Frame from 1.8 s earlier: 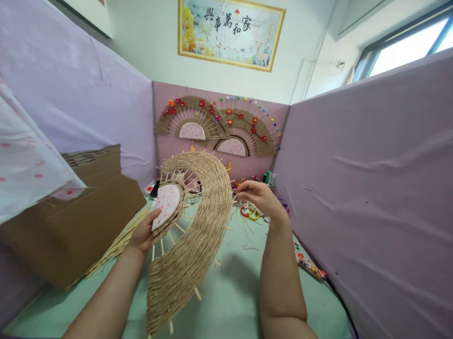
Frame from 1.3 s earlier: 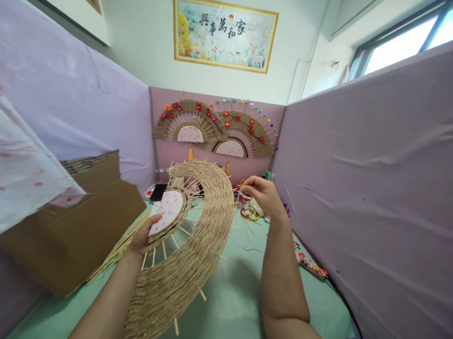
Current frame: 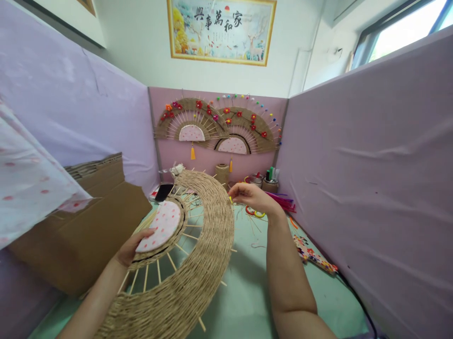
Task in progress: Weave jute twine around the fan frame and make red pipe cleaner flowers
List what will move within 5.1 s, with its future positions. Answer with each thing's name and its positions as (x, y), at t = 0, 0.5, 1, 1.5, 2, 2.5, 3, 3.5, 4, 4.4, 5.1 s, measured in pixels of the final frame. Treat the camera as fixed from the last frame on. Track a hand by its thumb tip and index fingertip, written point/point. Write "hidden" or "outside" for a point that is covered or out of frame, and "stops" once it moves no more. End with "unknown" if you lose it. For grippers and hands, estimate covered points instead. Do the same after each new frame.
woven jute fan frame: (183, 247) (184, 250) (188, 253) (193, 249) (190, 242) (186, 255) (178, 275) (189, 268) stops
left hand: (157, 234)/(167, 232) (162, 236)/(173, 236) (167, 241)/(178, 234) (168, 240)/(177, 235) (170, 235)/(182, 227) (173, 237)/(175, 223) (178, 240)/(181, 231) (215, 186)/(213, 179) (232, 169)/(226, 166) (228, 165)/(225, 160) (223, 161)/(222, 159)
right hand: (233, 200)/(230, 197) (234, 202)/(230, 198) (241, 197)/(237, 192) (240, 190)/(238, 186) (222, 192)/(220, 191) (224, 199)/(221, 199) (229, 211)/(227, 208) (234, 211)/(228, 208) (231, 209)/(228, 209) (234, 204)/(233, 203) (240, 184)/(238, 185)

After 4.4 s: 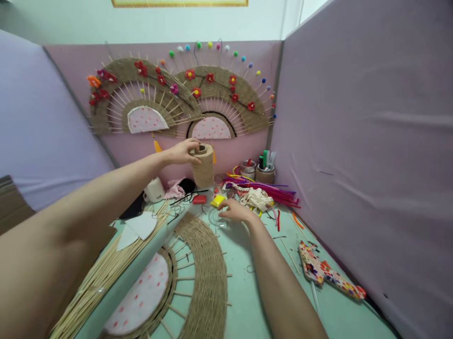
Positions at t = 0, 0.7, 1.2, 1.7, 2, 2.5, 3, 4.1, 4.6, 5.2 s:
spool of jute twine: (202, 167) (201, 185) (204, 158) (205, 170) (205, 175) stops
left hand: (202, 163)/(199, 155) (187, 165)/(188, 159) (189, 151)/(186, 148) (207, 164)/(202, 160) (207, 171)/(203, 165) (206, 166)/(199, 161) (196, 198)/(188, 185) (188, 225)/(180, 223) stops
right hand: (220, 212)/(219, 210) (221, 191)/(220, 191) (227, 205)/(226, 206) (230, 199)/(230, 200) (228, 201)/(227, 201) (231, 198)/(230, 198) (233, 196)/(232, 191) (226, 240)/(227, 237) (228, 232)/(230, 234) (228, 233)/(227, 231)

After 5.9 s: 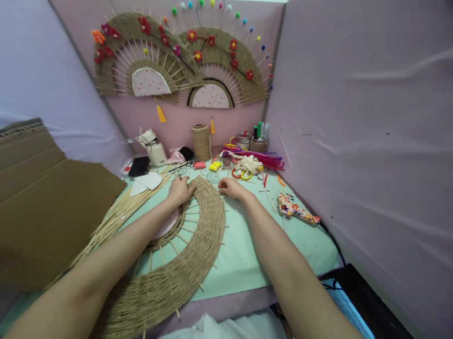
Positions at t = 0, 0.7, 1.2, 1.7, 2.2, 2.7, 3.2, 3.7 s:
left hand: (195, 185)/(190, 178) (221, 191)/(219, 192) (221, 189)/(218, 191) (197, 177)/(195, 179) (196, 178)/(196, 178) (200, 179)/(199, 179) (207, 180)/(201, 179) (212, 177)/(201, 176)
right hand: (221, 192)/(219, 189) (242, 172)/(240, 167) (223, 188)/(223, 189) (219, 187)/(219, 187) (219, 184)/(215, 183) (217, 178)/(213, 178) (214, 174)/(210, 175) (211, 174)/(208, 172)

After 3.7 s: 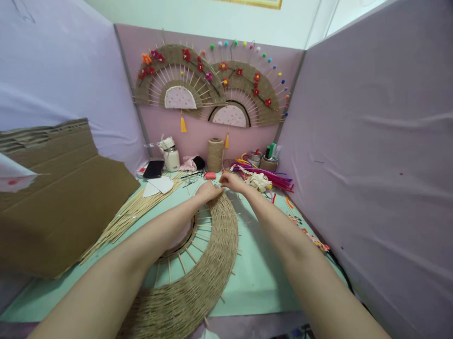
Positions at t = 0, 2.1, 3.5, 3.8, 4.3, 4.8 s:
left hand: (224, 189)/(213, 186) (217, 185)/(216, 186) (219, 182)/(217, 184) (217, 183)/(215, 185) (210, 185)/(209, 187) (206, 186)/(204, 189)
right hand: (223, 185)/(221, 183) (216, 182)/(213, 181) (220, 185)/(217, 180) (225, 185)/(223, 184) (234, 189)/(231, 189) unknown

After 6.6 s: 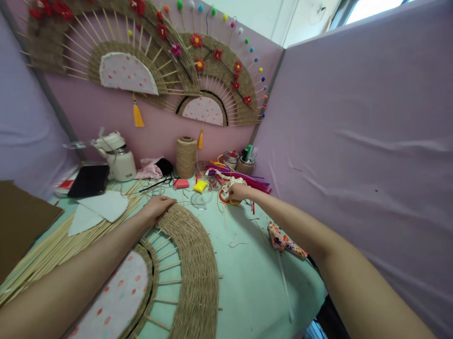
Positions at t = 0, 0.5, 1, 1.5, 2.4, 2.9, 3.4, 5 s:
red and yellow scissors: (227, 196) (227, 196) (238, 195) (253, 195) (215, 217) (199, 226) (193, 221) (233, 232)

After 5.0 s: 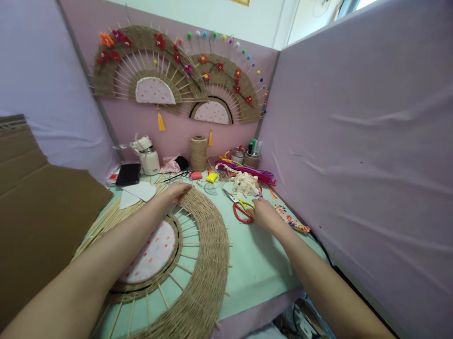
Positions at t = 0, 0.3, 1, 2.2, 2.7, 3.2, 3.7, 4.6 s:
floral hot glue gun: (291, 220) (288, 219) (276, 203) (208, 183) (204, 181) (205, 181) (204, 181) (220, 180)
right hand: (249, 208)/(254, 206) (295, 216)/(293, 212) (277, 212)/(271, 204) (199, 182)/(205, 190) (198, 182)/(205, 189) (198, 182)/(206, 190) (198, 182)/(207, 190) (214, 182)/(220, 188)

